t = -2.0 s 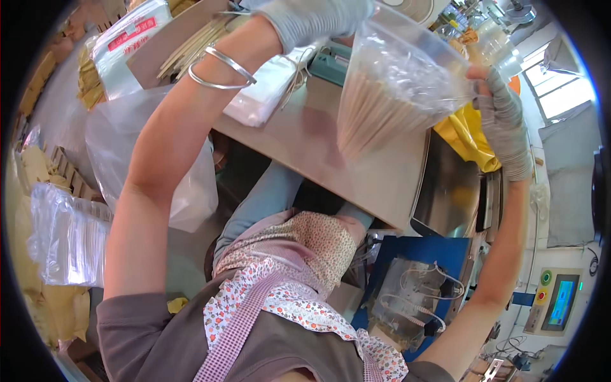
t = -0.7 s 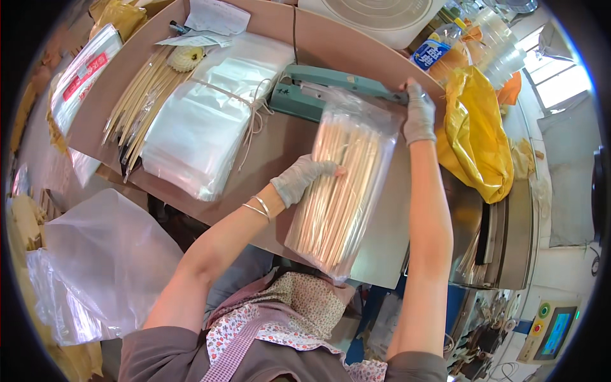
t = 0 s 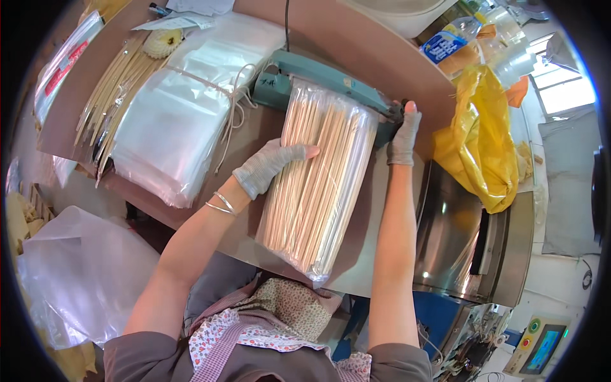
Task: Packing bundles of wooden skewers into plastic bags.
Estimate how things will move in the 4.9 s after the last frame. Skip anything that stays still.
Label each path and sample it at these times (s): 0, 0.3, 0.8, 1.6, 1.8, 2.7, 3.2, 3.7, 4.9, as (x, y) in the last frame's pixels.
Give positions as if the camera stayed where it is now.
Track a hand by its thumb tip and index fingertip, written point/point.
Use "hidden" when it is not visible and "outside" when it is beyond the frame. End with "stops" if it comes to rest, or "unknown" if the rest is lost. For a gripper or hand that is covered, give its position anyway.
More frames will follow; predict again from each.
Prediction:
filled clear bag of skewers: (317, 181) (306, 184) (190, 266) (96, 316) (103, 285) hidden hidden hidden (108, 261)
large translucent plastic sack: (88, 272) (88, 272) (88, 272) (83, 298) (88, 297) (86, 249) (105, 276) stops
bundle of wooden skewers: hidden hidden hidden hidden hidden (434, 253) (412, 208) (350, 220) (325, 231)
left hand: (318, 150)/(319, 148) (306, 159)/(310, 159) (57, 303)/(48, 236) (37, 287)/(39, 287) (38, 290)/(40, 287) (21, 206)/(22, 198) (134, 237)/(135, 196) (342, 184)/(320, 148) (353, 221)/(325, 199)
right hand: (415, 105)/(403, 105) (356, 152)/(357, 153) outside/(224, 235) (107, 296)/(94, 270) (126, 272)/(125, 261) (415, 211)/(434, 212) (413, 216)/(427, 220) (423, 215)/(441, 217) (346, 207)/(329, 195)

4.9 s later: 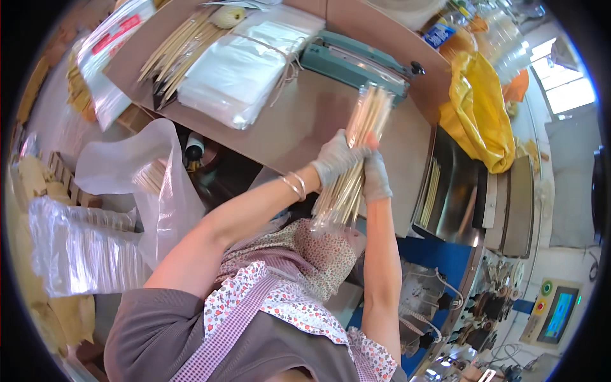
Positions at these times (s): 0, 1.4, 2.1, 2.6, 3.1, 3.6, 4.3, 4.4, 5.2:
bundle of wooden skewers: (353, 158) (306, 264) (326, 255) (318, 252) (340, 161) (345, 153) (345, 156) (343, 159) (319, 143)
small clear plastic bag: hidden (223, 92) (300, 155) (346, 180) (352, 130) (346, 125) (359, 118) (357, 117) (319, 115)
handful of wooden skewers: (430, 194) (430, 194) (430, 194) (430, 194) (430, 194) (441, 193) (352, 161) (360, 174) hidden
left hand: (376, 142)/(352, 138) (243, 79)/(238, 76) (328, 144)/(330, 150) (339, 244)/(334, 241) (332, 149)/(334, 132) (327, 144)/(331, 116) (353, 125)/(348, 129) (361, 145)/(350, 136) (308, 123)/(302, 93)
right hand: (370, 135)/(355, 134) (343, 202)/(344, 189) (374, 202)/(368, 198) (347, 222)/(354, 202) (352, 165)/(354, 158) (429, 199)/(452, 197) (371, 187)/(383, 163) (368, 206)/(384, 183) (410, 188)/(418, 191)

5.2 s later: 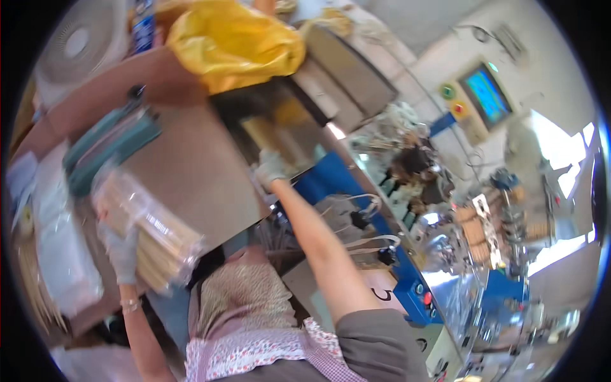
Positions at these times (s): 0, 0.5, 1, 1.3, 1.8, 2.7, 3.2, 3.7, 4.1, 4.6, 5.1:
bundle of wooden skewers: (151, 229) (156, 212) (158, 211) (159, 211) (157, 213) (156, 213) (154, 216) (156, 215) (157, 214) (159, 216) (165, 211)
small clear plastic bag: (134, 205) (140, 181) (141, 180) (142, 180) (139, 181) (137, 180) (134, 184) (137, 184) (139, 184) (137, 185) (143, 178)
handful of wooden skewers: (267, 138) (267, 138) (267, 138) (267, 138) (267, 138) (267, 138) (267, 138) (281, 122) (282, 118) (279, 120) (250, 134)
left hand: (133, 221)/(108, 206) (132, 204)/(121, 189) unknown
right hand: (259, 161)/(270, 153) (268, 158)/(273, 156) (267, 161)/(271, 159) (269, 160)/(273, 157) (267, 162)/(273, 158) (267, 159)/(272, 158) (267, 159)/(270, 159) (279, 150)/(302, 123) (284, 146)/(314, 116) (292, 143)/(318, 115) (276, 151)/(286, 139)

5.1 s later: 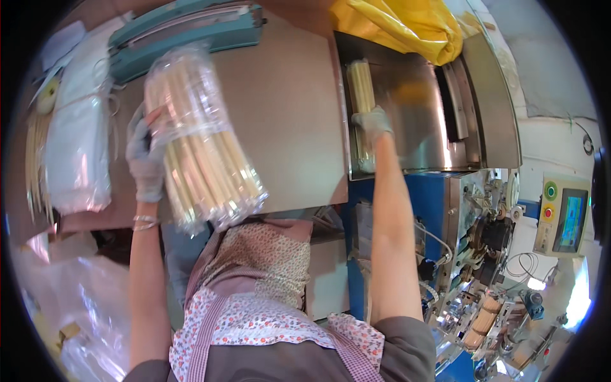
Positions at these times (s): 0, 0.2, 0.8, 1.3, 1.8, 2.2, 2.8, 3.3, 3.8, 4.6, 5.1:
teal heat sealer: (183, 33) (183, 33) (183, 33) (183, 33) (183, 33) (183, 33) (183, 33) (183, 33) (183, 33) (97, 50) (121, 43)
bundle of wooden skewers: (200, 143) (198, 142) (203, 153) (185, 153) (152, 170) (209, 243) (81, 217) (114, 231) (146, 139) (186, 109) (192, 118)
small clear plastic bag: (186, 95) (178, 98) (190, 98) (166, 121) (131, 138) (209, 243) (62, 197) (96, 210) (140, 108) (185, 103) (190, 114)
handful of wooden skewers: (363, 110) (343, 94) (234, 169) (245, 212) hidden hidden hidden hidden hidden hidden hidden
left hand: (164, 131)/(157, 112) (163, 128)/(157, 116) (198, 106)/(191, 107) (207, 148)/(203, 136) (124, 184)/(120, 182) (212, 311)/(208, 300) unknown
right hand: (352, 120)/(366, 111) (333, 118)/(333, 100) (279, 187)/(269, 145) (217, 193)/(241, 138) (181, 149)/(181, 135) (261, 298)/(247, 290) unknown

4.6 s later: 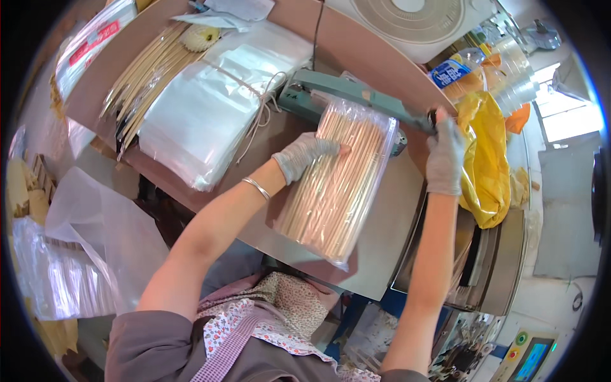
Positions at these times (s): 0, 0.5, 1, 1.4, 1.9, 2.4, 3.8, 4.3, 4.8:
teal heat sealer: (348, 103) (343, 109) (345, 117) stops
large translucent plastic sack: (105, 234) (105, 234) (105, 234) (118, 274) (130, 258) (121, 266) (104, 274) (114, 266) (103, 221)
bundle of wooden skewers: (334, 181) (332, 190) (301, 250) (98, 262) (111, 256) (120, 240) (149, 323) hidden hidden
small clear plastic bag: (336, 177) (332, 185) (302, 243) (98, 264) (108, 252) (120, 237) (155, 331) hidden hidden
left hand: (349, 150)/(348, 147) (342, 157)/(340, 157) (307, 237)/(299, 204) (86, 212)/(76, 199) (69, 237)/(61, 234) (62, 244)/(61, 237) (73, 292)/(52, 285) (48, 267)/(44, 253) (27, 201)/(30, 195)
right hand: (443, 109)/(430, 108) (427, 132)/(413, 126) (328, 250)/(329, 220) outside/(96, 286) (135, 294)/(122, 258) (142, 283)/(135, 248) (157, 315)/(141, 294) (139, 253)/(134, 243) (201, 254)/(204, 239)

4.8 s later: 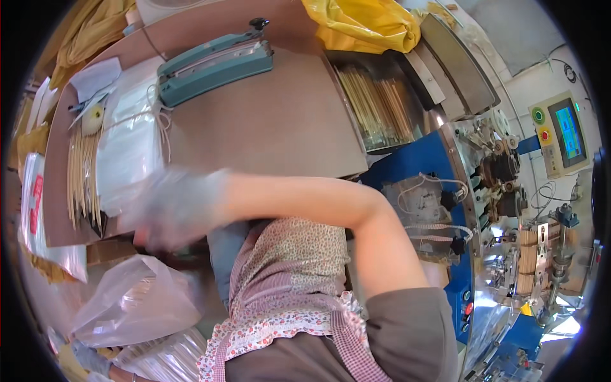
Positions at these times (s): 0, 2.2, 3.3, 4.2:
bundle of wooden skewers: (375, 107) (252, 143) (296, 251) (280, 247)
left hand: (72, 335)/(73, 332) (232, 113)/(253, 116) (307, 243)/(279, 195) (246, 163)/(251, 160)
right hand: (171, 229)/(165, 215) (238, 105)/(249, 116) (271, 193)/(266, 174) (263, 172)/(250, 160)

